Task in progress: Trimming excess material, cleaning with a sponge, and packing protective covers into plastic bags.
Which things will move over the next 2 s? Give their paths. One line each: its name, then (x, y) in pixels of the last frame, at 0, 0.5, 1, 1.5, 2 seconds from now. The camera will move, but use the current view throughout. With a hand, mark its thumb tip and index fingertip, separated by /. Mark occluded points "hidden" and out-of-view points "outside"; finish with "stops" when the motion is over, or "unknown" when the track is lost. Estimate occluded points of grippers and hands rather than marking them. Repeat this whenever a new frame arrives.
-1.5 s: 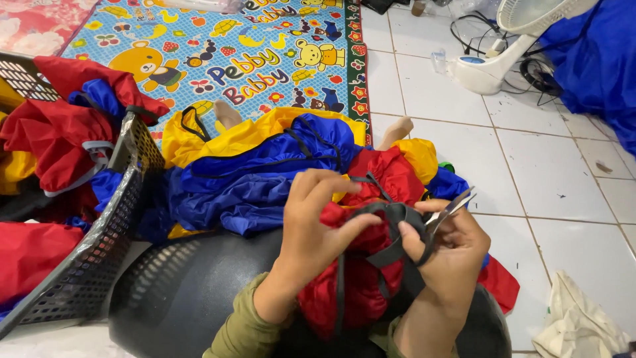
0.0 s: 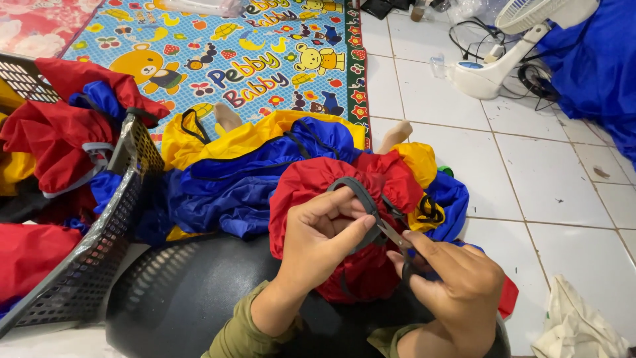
black-handled scissors: (401, 244) (396, 238) (398, 232) (395, 231) (391, 228)
right hand: (406, 252)/(406, 240) (427, 256)/(405, 232) (422, 243)/(407, 220) (421, 243)/(402, 223) (417, 238)/(401, 222)

